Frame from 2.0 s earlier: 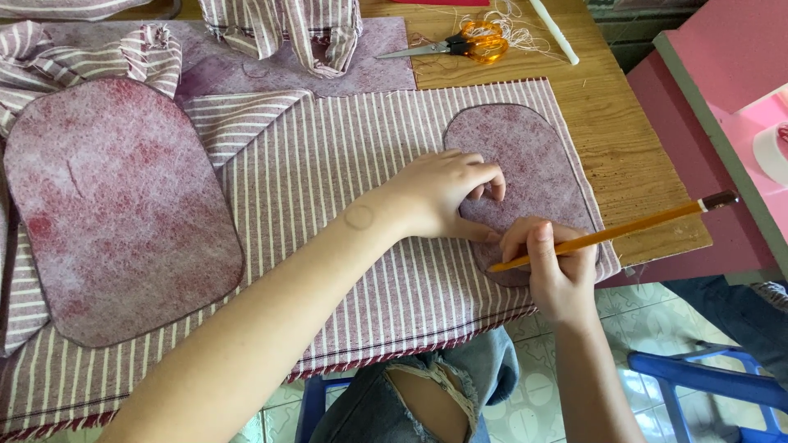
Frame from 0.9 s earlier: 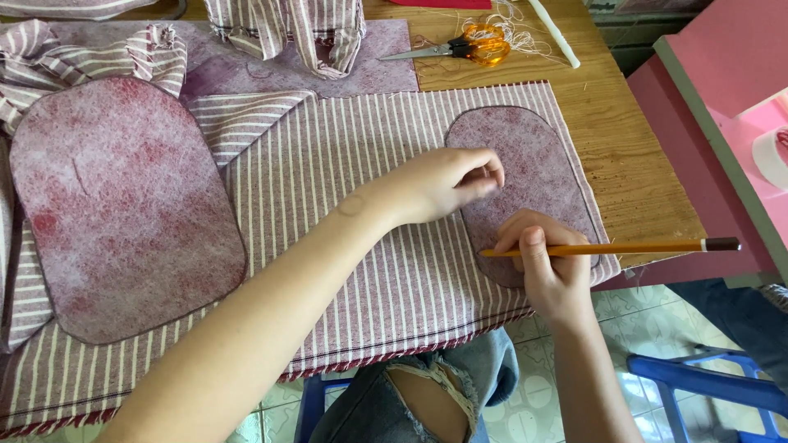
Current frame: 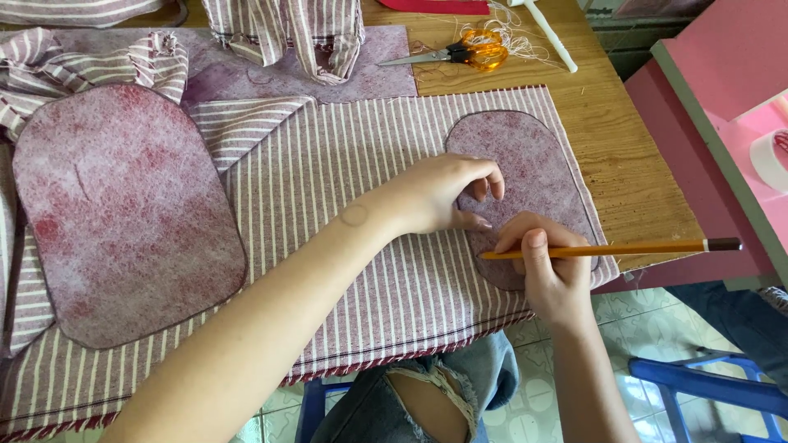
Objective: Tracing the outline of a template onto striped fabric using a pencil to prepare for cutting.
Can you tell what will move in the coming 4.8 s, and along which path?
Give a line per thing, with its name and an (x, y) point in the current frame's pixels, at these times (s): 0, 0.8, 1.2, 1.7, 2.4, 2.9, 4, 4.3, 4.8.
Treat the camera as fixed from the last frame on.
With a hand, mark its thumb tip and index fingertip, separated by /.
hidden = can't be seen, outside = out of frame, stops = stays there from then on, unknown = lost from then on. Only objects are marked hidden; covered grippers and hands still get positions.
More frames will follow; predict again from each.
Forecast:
orange pencil: (611, 250) (598, 244) (604, 248) (604, 247) (605, 242) (608, 241) (612, 251) (623, 270) (617, 254)
right hand: (533, 221)/(499, 251) (522, 213)/(485, 237) (529, 212)/(492, 237) (532, 214)/(492, 240) (539, 210)/(495, 237) (544, 207)/(497, 235) (546, 213)/(500, 238) (565, 222)/(510, 242) (566, 217)/(508, 235)

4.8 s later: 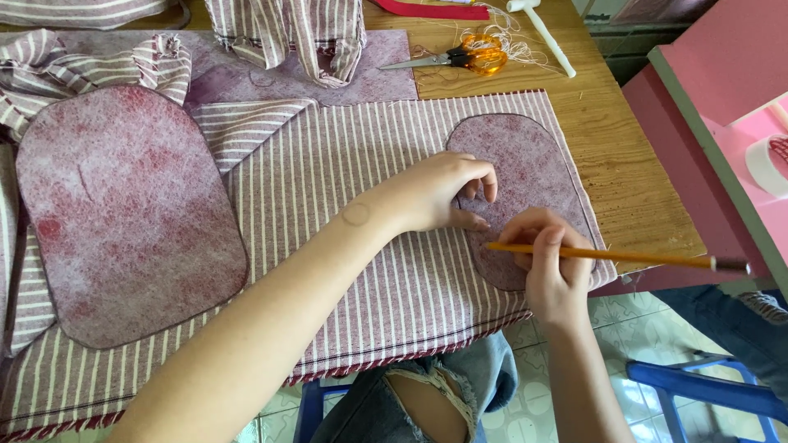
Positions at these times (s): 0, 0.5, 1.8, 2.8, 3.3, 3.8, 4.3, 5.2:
orange pencil: (614, 256) (619, 232) (594, 260) (596, 244) (593, 237) (583, 226) (579, 222) (595, 243)
left hand: (487, 233)/(486, 198) (489, 232)/(485, 202) (488, 235)/(488, 196) (489, 231)/(488, 198) (490, 232)/(485, 199) (490, 232)/(485, 198) (488, 232)/(485, 200) (495, 259)/(486, 197)
right hand: (564, 219)/(507, 237) (586, 201)/(510, 225) (524, 232)/(489, 252) (533, 233)/(495, 267) (540, 236)/(502, 273) (544, 238)/(508, 281) (555, 232)/(516, 279) (515, 227)/(496, 259)

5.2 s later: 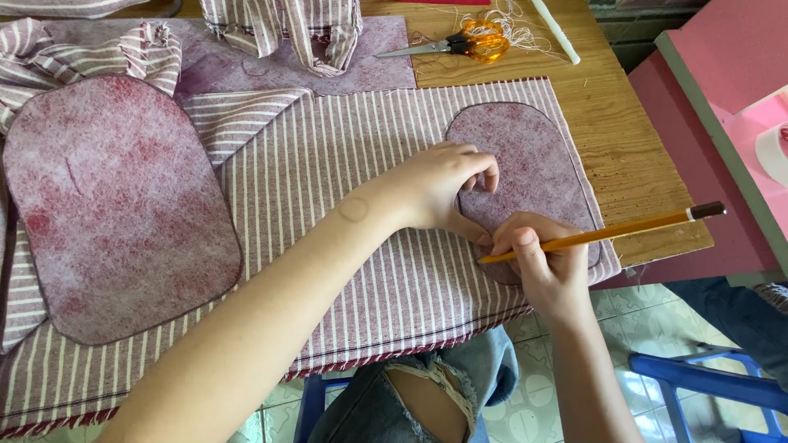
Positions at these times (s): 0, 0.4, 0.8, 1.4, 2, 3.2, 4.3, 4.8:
orange pencil: (600, 235) (598, 230) (596, 222) (587, 213) (615, 228) (597, 225) stops
right hand: (516, 219)/(496, 252) (517, 219)/(499, 258) (521, 221)/(504, 263) (528, 222)/(509, 268) (538, 212)/(514, 248) (507, 218)/(494, 257) (513, 218)/(504, 257) (502, 220)/(492, 253)

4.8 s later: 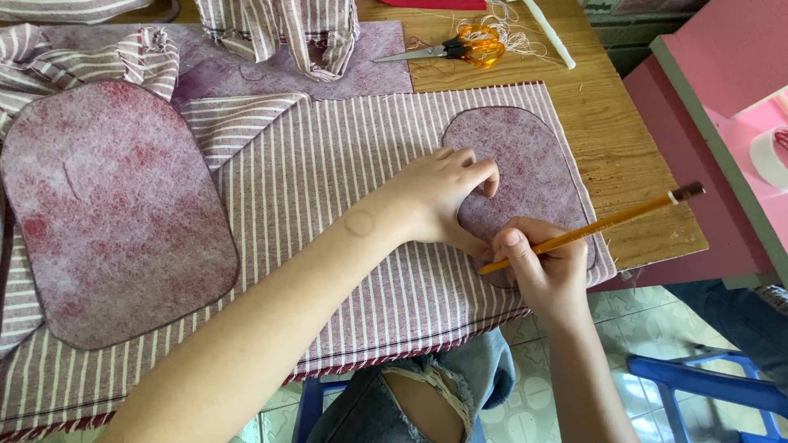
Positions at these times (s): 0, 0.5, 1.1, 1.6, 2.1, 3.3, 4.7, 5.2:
orange pencil: (591, 229) (588, 222) (586, 220) (583, 217) (605, 246) (597, 245) (577, 217) (610, 242)
left hand: (489, 267)/(484, 195) (492, 268)/(485, 198) (494, 271)/(487, 191) (493, 270)/(485, 197) (499, 249)/(484, 190) (497, 236)/(482, 195) (501, 245)/(482, 196) (492, 207)/(486, 188)
right hand: (498, 224)/(489, 256) (510, 219)/(500, 266) (515, 219)/(507, 270) (520, 219)/(511, 271) (512, 221)/(498, 253) (496, 226)/(486, 260) (510, 228)/(507, 275) (516, 215)/(513, 242)

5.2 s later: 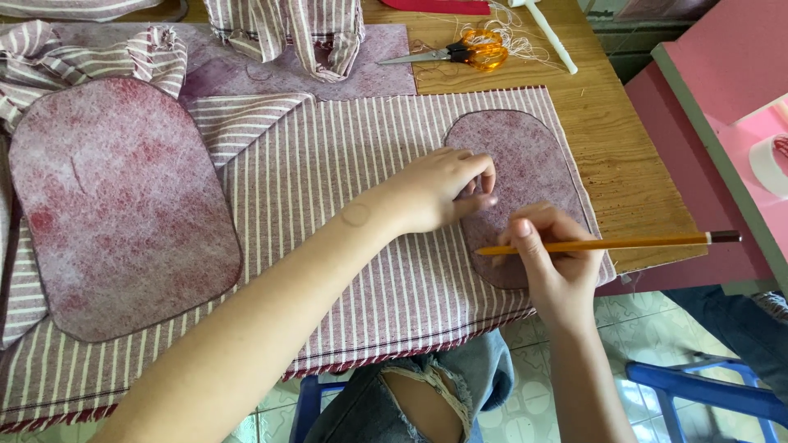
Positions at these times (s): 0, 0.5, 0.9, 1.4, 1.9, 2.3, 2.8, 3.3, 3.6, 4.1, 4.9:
orange pencil: (608, 244) (612, 241) (605, 246) (580, 254) (580, 245) (609, 244) (606, 232) stops
left hand: (492, 209)/(486, 190) (474, 191)/(494, 166) (426, 117)/(434, 104) (451, 162)/(445, 124) (457, 174)/(449, 124) (455, 173)/(449, 124) (456, 177)/(449, 125) (453, 189)/(452, 125) (448, 174)/(448, 127) stops
right hand: (515, 217)/(512, 244) (563, 203)/(518, 229) (573, 200)/(534, 204) (532, 192)/(509, 189) (535, 191)/(506, 185) (591, 175)/(554, 170) (551, 218)/(577, 203) (553, 222)/(580, 210) (552, 223)/(578, 211) (552, 219)/(576, 210) (553, 220)/(583, 211)

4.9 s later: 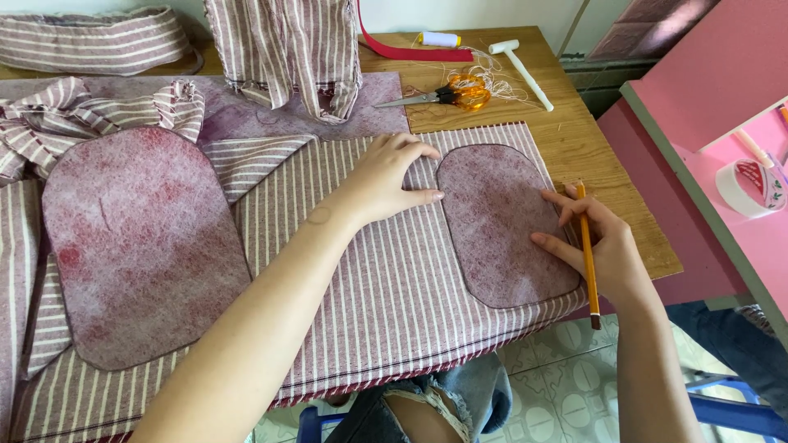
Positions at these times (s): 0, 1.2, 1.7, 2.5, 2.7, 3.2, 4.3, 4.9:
orange pencil: (587, 255) (586, 255) (585, 255) (586, 255) (586, 255) (586, 255) (585, 255) (592, 343)
left hand: (439, 199)/(439, 159) (434, 189)/(437, 162) (434, 190)/(437, 162) (433, 187)/(437, 162) (430, 186)/(437, 161) (429, 186)/(437, 159) (482, 269)/(490, 196) (484, 270)/(492, 199)
right hand: (538, 240)/(564, 232) (538, 240)/(560, 233) (538, 240)/(560, 233) (536, 240)/(561, 233) (536, 240)/(560, 233) (536, 241)/(561, 233) (536, 240)/(557, 232) (555, 305)/(562, 287)

